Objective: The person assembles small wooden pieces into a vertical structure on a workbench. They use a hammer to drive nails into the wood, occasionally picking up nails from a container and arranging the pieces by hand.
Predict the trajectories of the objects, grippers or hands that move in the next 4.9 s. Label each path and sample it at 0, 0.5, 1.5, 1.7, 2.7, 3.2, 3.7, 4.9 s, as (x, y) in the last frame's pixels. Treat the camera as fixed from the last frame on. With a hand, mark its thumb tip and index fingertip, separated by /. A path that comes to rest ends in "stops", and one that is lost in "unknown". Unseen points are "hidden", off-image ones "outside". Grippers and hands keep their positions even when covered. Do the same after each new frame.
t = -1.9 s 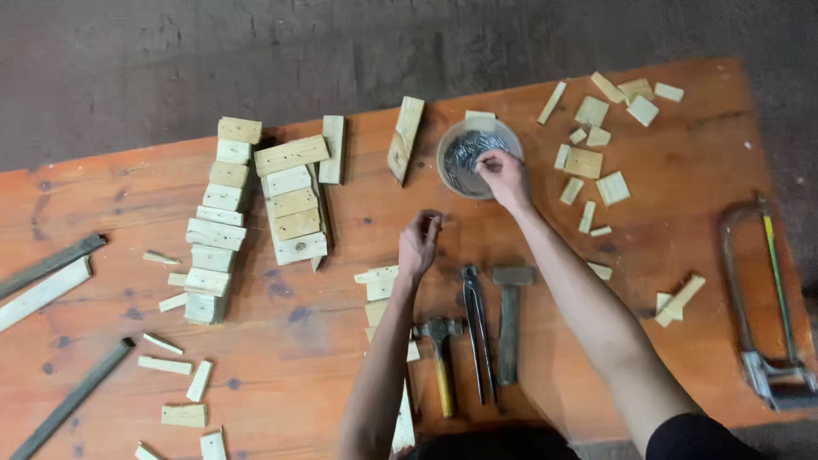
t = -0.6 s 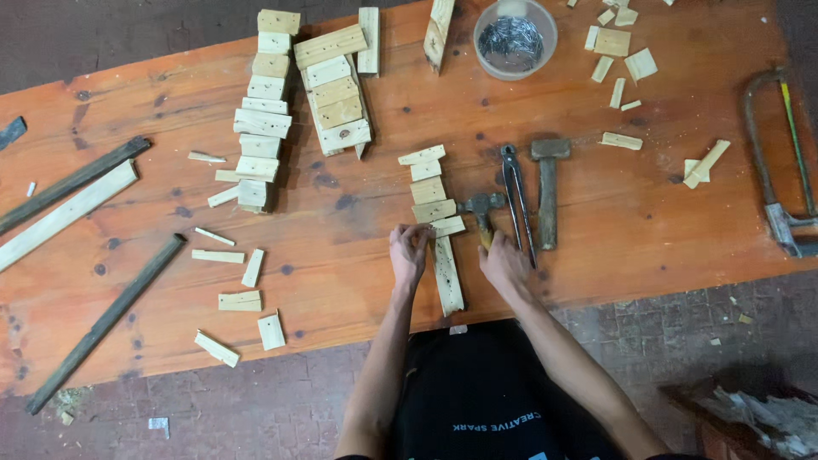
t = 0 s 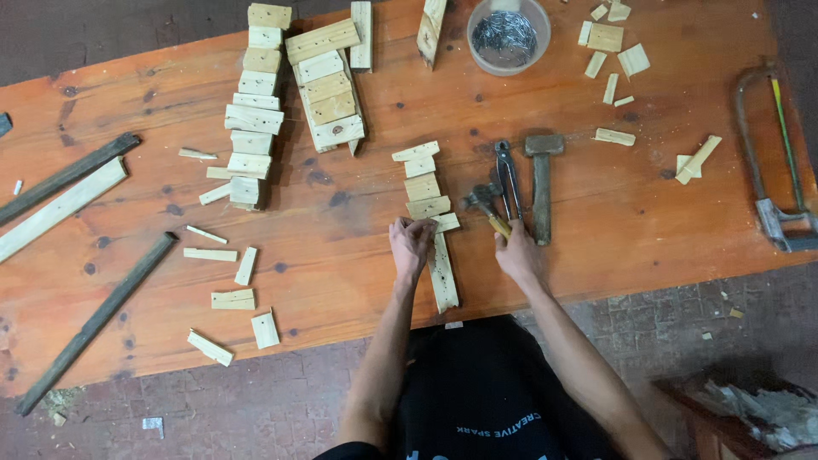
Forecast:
hammer with yellow handle: (495, 220) (493, 225) (467, 236) (459, 237) (460, 237) (472, 243) (461, 234) (469, 226)
left hand: (433, 227)/(433, 225) (432, 227)/(431, 224) (433, 229)/(432, 226) (432, 231)/(430, 228) (435, 237)/(408, 238) (456, 262)/(425, 260) (455, 260)/(422, 255) (451, 257)/(425, 260)
right hand: (496, 237)/(508, 228) (497, 237)/(495, 247) (476, 244)/(477, 261) (469, 251)/(474, 265) (471, 249)/(471, 262) (485, 255)/(481, 271) (471, 246)/(473, 253) (474, 241)/(481, 246)

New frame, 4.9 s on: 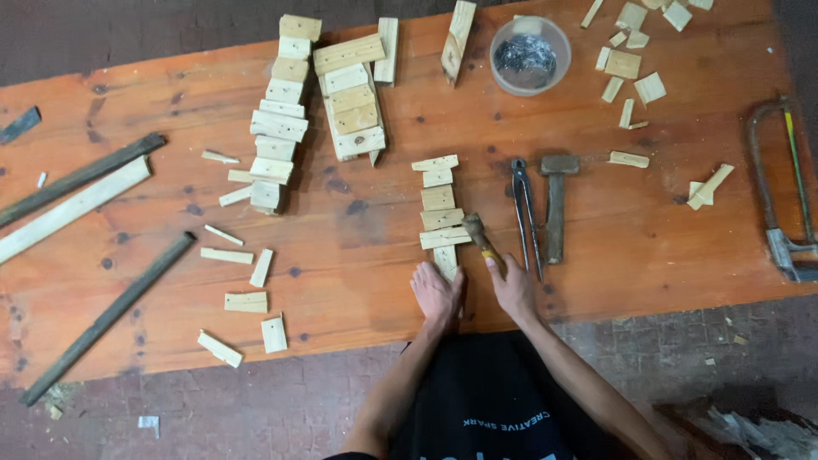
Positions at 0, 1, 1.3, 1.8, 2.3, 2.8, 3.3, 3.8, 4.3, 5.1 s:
small narrow wooden slat: (629, 160) (629, 160) (629, 160) (629, 160) (629, 160) (629, 160) (626, 162) (610, 168) (552, 219) (433, 252)
left hand: (463, 272)/(436, 273) (453, 262)/(437, 267) (456, 262)/(448, 266) (476, 263)/(469, 266) (521, 231)/(516, 236) (589, 194)/(581, 203) (593, 184)/(584, 192) (602, 176)/(587, 178) (546, 222)/(546, 216) (418, 256)/(411, 255)
right hand: (488, 257)/(494, 263) (491, 267)/(503, 252) (492, 265)/(503, 251) (488, 261)/(494, 256) (544, 234)/(546, 229) (608, 204)/(613, 199) (632, 176)/(640, 157) (621, 180)/(616, 176) (563, 220)/(559, 210) (450, 251)/(452, 248)

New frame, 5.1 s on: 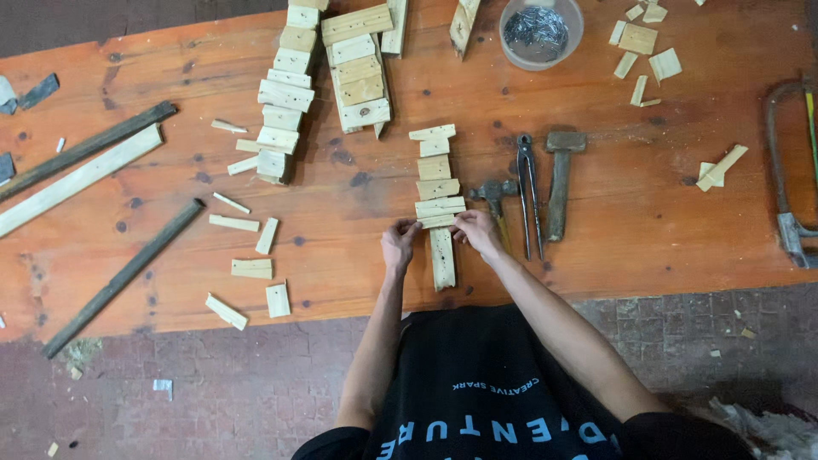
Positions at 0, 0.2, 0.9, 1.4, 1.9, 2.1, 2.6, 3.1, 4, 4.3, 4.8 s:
left hand: (421, 224)/(416, 223) (425, 222)/(418, 222) (412, 215)/(402, 220) (453, 170)/(448, 174) (511, 80)/(505, 86) (523, 57)/(517, 64) (516, 39)/(509, 48) (515, 36)/(511, 43) (489, 111)/(486, 102) (450, 164)/(451, 155) (437, 192)/(437, 182)
right hand: (454, 219)/(456, 217) (457, 219)/(458, 216) (458, 216)/(459, 218) (507, 171)/(502, 176) (545, 88)/(547, 85) (550, 60)/(552, 57) (533, 36)/(528, 30) (532, 42)/(533, 40) (494, 117)/(493, 110) (456, 168)/(454, 162) (441, 191)/(440, 183)

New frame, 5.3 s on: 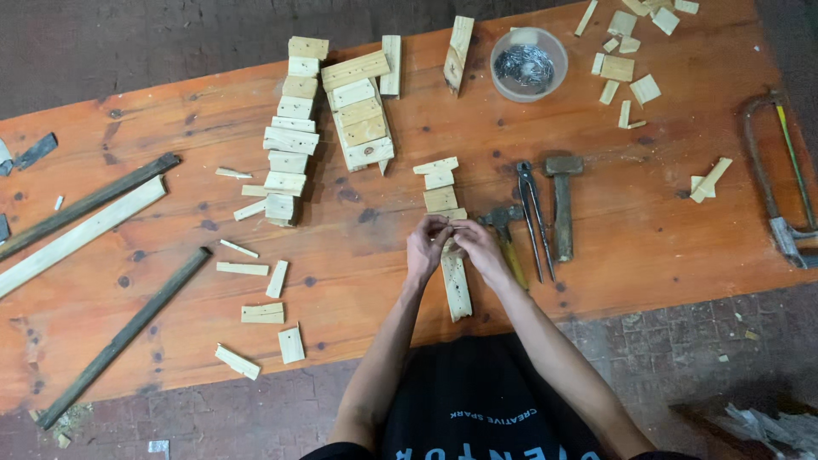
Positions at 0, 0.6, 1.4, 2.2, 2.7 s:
left hand: (451, 229)/(447, 220) (465, 227)/(464, 222) (471, 211)/(469, 206) (467, 201)/(464, 199) (463, 204)/(461, 202)
right hand: (452, 241)/(450, 223) (508, 202)/(505, 201) (550, 79)/(544, 85) (524, 78)/(518, 72) (526, 75)/(523, 71)

